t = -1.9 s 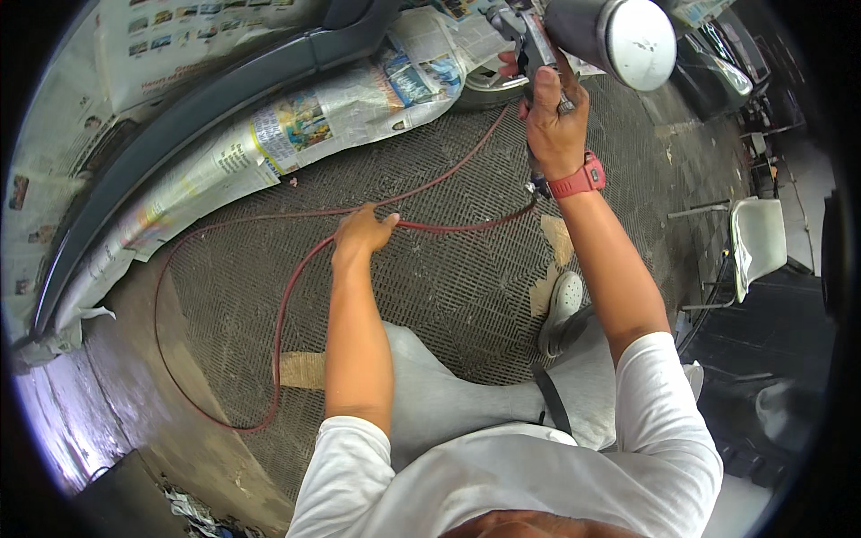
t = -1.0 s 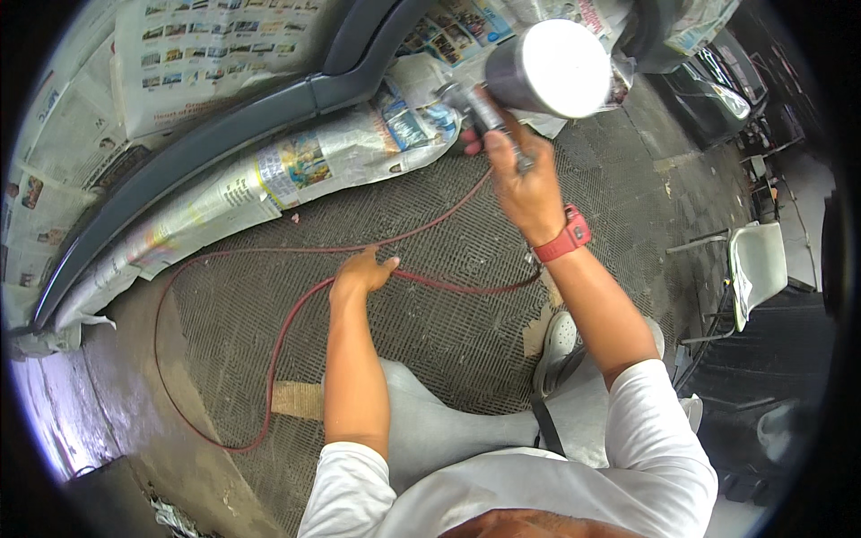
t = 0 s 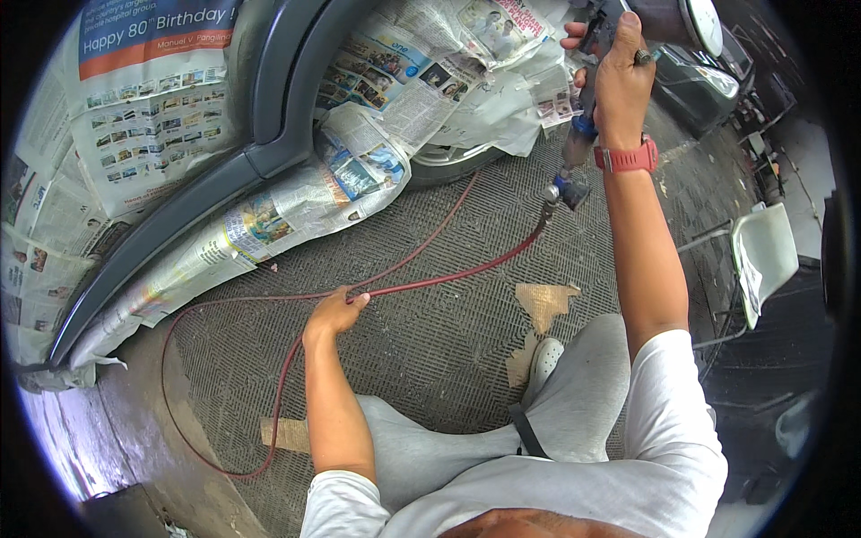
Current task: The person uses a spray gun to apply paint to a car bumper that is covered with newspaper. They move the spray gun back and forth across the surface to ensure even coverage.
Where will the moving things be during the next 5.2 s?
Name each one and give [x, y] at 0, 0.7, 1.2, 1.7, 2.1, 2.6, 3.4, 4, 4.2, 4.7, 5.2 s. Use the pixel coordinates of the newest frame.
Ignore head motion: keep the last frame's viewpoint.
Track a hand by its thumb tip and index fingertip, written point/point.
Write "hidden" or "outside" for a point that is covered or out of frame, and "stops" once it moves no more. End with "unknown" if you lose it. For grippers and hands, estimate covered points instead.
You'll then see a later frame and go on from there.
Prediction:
metal spray gun with paint cup: [605, 27] outside [654, 67] [551, 161] [536, 158] [610, 85] [598, 92] [607, 76] [601, 64] [508, 61] [404, 136]
red air hose: [373, 293] [410, 303] [417, 302] [580, 364] [577, 337] [442, 260] [375, 295] [388, 289] [390, 288] [405, 292] [426, 307]
left hand: [367, 296]/[345, 288] [405, 302]/[362, 292] [416, 303]/[376, 303] [595, 173]/[563, 85] [577, 149]/[505, 81] [463, 269]/[439, 268] [389, 290]/[365, 296] [406, 281]/[379, 287] [409, 278]/[377, 285] [417, 284]/[383, 291] [428, 290]/[398, 299]
right hand: [630, 11]/[583, 19] outside [661, 68]/[636, 59] [513, 201]/[501, 173] [532, 207]/[515, 182] [624, 92]/[597, 85] [606, 93]/[590, 86] [620, 86]/[592, 68] [616, 78]/[583, 50] [525, 81]/[492, 47] [418, 153]/[397, 135]

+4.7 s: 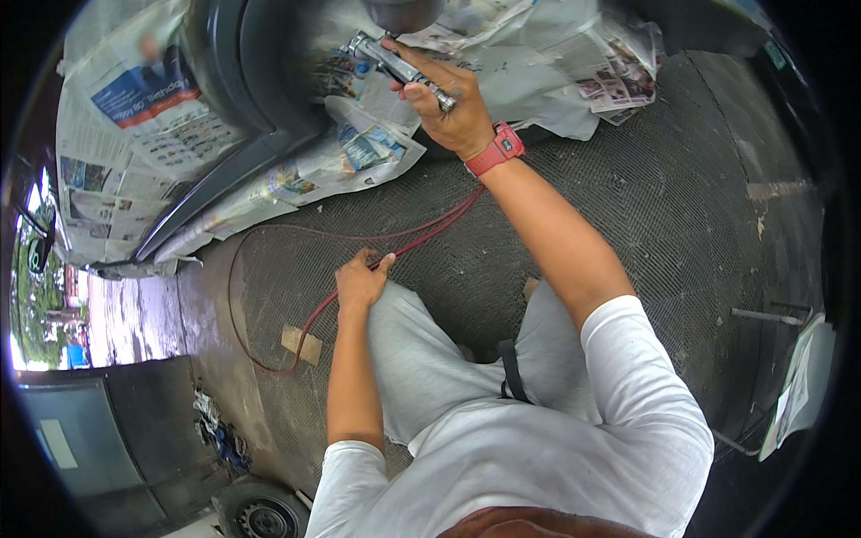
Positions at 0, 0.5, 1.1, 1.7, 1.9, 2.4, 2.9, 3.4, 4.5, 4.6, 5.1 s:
metal spray gun with paint cup: [394, 63] [358, 133] [319, 151] outside [279, 36] [232, 61] hidden hidden hidden hidden hidden
red air hose: [385, 260] [400, 278] [404, 277] [411, 255] [417, 252] [422, 244] [408, 243] [404, 243] [388, 257] [392, 252] [393, 244]
left hand: [392, 257]/[370, 254] [400, 265]/[381, 264] [398, 262]/[379, 262] [406, 246]/[390, 252] [410, 244]/[393, 248] [416, 231]/[399, 241] [401, 225]/[391, 240] [395, 233]/[384, 239] [375, 239]/[371, 250] [377, 236]/[373, 248] [380, 225]/[377, 236]
right hand: [401, 90]/[390, 46] [364, 152]/[357, 130] [329, 180]/[323, 145] [327, 33]/outside [266, 68]/[286, 29] [214, 83]/[244, 57] unknown

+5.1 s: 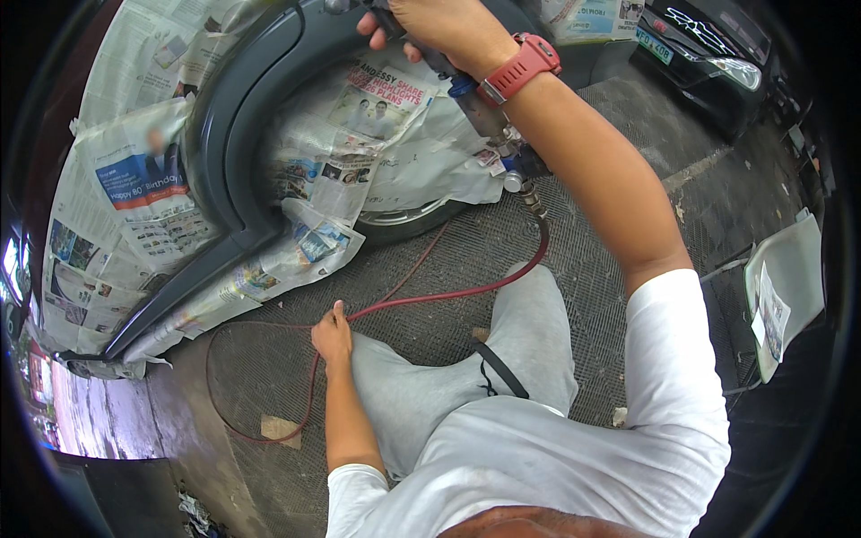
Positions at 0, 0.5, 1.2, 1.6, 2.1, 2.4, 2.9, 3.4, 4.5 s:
metal spray gun with paint cup: [390, 19] [560, 19] [480, 43] [379, 72] [558, 98] [551, 121] [414, 109] [299, 223] [222, 189]
red air hose: [351, 317] [354, 318] [343, 318] [341, 320] [329, 317] [325, 317] [322, 316] [337, 325] [349, 306]
left hand: [338, 302]/[337, 314] [345, 307]/[339, 315] [326, 303]/[323, 316] [324, 306]/[319, 317] [318, 310]/[316, 321] [317, 315]/[310, 323] [317, 319]/[305, 326] [326, 319]/[317, 327] [337, 302]/[331, 312]
right hand: outside/[368, 1] outside/[536, 11] [487, 24]/[462, 34] [390, 51]/[370, 70] [564, 94]/[547, 96] [551, 119]/[542, 119] [413, 127]/[412, 102] [310, 238]/[301, 216] [214, 205]/[228, 189]

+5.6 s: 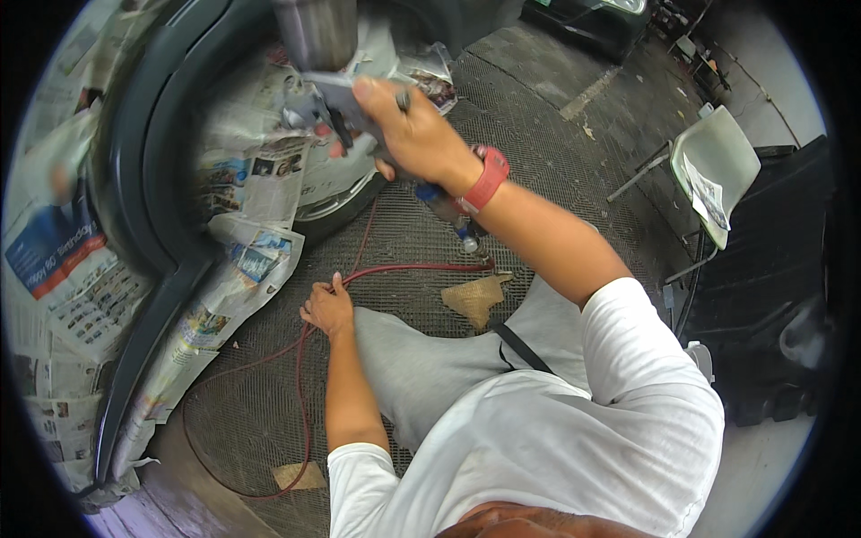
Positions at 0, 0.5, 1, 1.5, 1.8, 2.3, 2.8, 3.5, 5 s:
metal spray gun with paint cup: [342, 105] [483, 114] [498, 80] [487, 96] [473, 109] [511, 100] [579, 80] [539, 81] [503, 73]
red air hose: [348, 278] [354, 276] [371, 283] [518, 173] [525, 198] [495, 237] [500, 205] [555, 149] [510, 201]
left hand: [338, 276]/[327, 287] [349, 277]/[330, 289] [372, 281]/[343, 302] [464, 181]/[445, 191] [463, 171]/[458, 171] [500, 153]/[497, 154] [611, 98]/[598, 71] [591, 128]/[574, 113] [528, 199]/[498, 204]
right hand: [357, 82]/[328, 99] [481, 120]/[468, 111] [504, 77]/[485, 84] [497, 98]/[475, 91] [486, 109]/[460, 106] [526, 95]/[500, 97] [591, 74]/[568, 73] [552, 74]/[525, 77] [503, 70]/[494, 63]

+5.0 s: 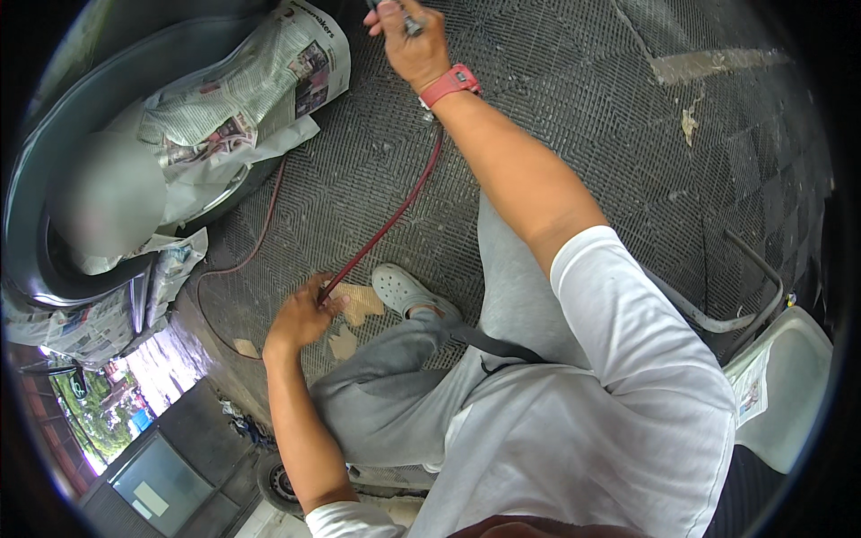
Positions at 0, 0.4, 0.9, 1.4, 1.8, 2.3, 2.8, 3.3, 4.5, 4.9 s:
metal spray gun with paint cup: [390, 8] [400, 13] outside [329, 21] outside [258, 6] outside outside [161, 74] [137, 104]
red air hose: [328, 288] [339, 283] [363, 273] [349, 271] [348, 263] [345, 249] [349, 236] [269, 312] [312, 357] [309, 375]
left hand: [349, 299]/[326, 276] [363, 295]/[339, 267] [361, 279]/[337, 257] [341, 278]/[327, 256] [338, 271]/[323, 248] [336, 257]/[321, 231] [339, 247]/[324, 221] [372, 138]/[390, 106] [360, 116]/[375, 86] [354, 175]/[356, 138]
right hand: [376, 7]/outside [389, 14]/outside [395, 8]/outside [328, 27]/[324, 16] outside/[311, 1] [246, 7]/[271, 15] outside outside [139, 80]/[181, 55] [108, 119]/[149, 93]

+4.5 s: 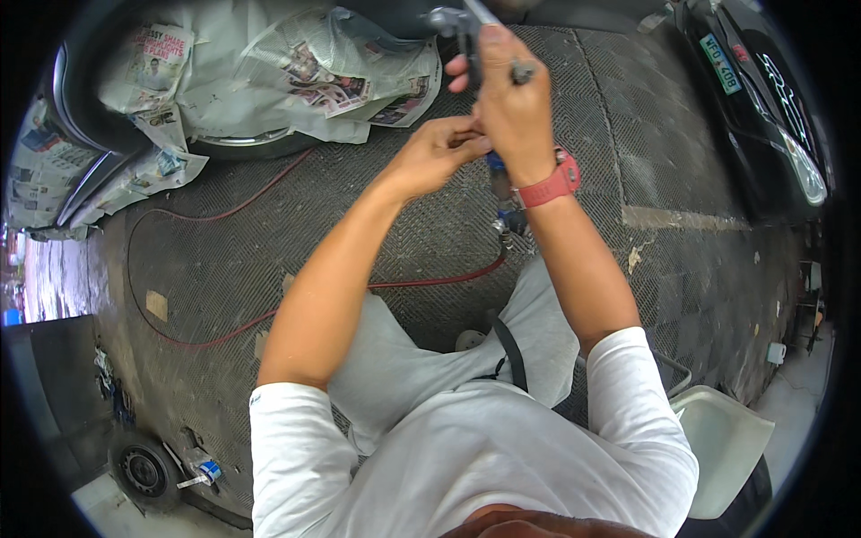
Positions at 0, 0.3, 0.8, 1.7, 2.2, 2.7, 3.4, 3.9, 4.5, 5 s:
metal spray gun with paint cup: [474, 30] [454, 23] [634, 47] [579, 6] [637, 24] outside [578, 27] [556, 42] outside [421, 69]
red air hose: [377, 286] [368, 302] [376, 284] [388, 303] [390, 295] [390, 313] [406, 316] [407, 331] [384, 318] [231, 390]
left hand: [496, 145]/[503, 135] [449, 178]/[445, 159] [452, 199]/[443, 171] [446, 198]/[436, 170] [448, 199]/[438, 171] [443, 200]/[432, 171] [441, 200]/[434, 171] [430, 199]/[420, 171] [415, 193]/[404, 177] [364, 126]/[354, 109]
right hand: [496, 28]/[470, 29] [466, 14]/[437, 21] [663, 46]/[616, 37] outside/[557, 3] [666, 25]/[617, 16] outside [614, 24]/[553, 16] [586, 32]/[534, 32] outside [437, 67]/[416, 53]

